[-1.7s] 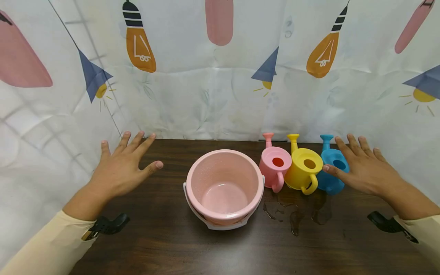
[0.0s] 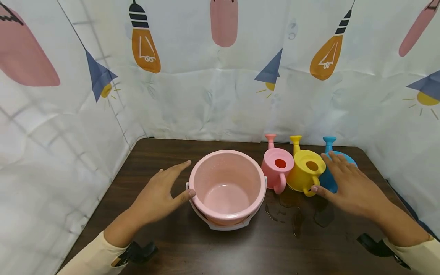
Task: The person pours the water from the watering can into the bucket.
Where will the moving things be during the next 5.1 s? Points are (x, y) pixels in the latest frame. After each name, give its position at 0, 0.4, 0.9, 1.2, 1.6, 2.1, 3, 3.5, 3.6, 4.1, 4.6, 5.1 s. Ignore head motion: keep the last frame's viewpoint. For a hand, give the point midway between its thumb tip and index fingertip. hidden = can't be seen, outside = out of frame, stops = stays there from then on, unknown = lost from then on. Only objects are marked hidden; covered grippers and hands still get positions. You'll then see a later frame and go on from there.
right hand: (315, 170) (311, 173) (308, 177) (303, 180) (298, 183) (290, 185) (278, 187) (275, 187) (274, 187) (273, 189) (279, 187) (284, 184)

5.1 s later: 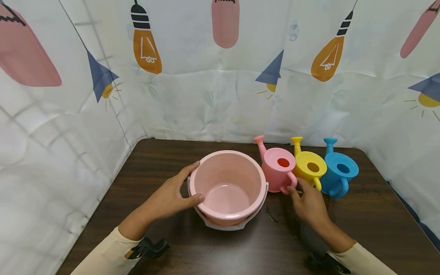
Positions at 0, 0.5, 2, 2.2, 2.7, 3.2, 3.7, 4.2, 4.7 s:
pink watering can: (278, 169) (284, 164) (292, 161) (290, 161) (285, 163) (279, 164) (278, 163) stops
right hand: (285, 186) (299, 180) (320, 159) (318, 158) (310, 157) (302, 156) (297, 151) (292, 150) (288, 150)

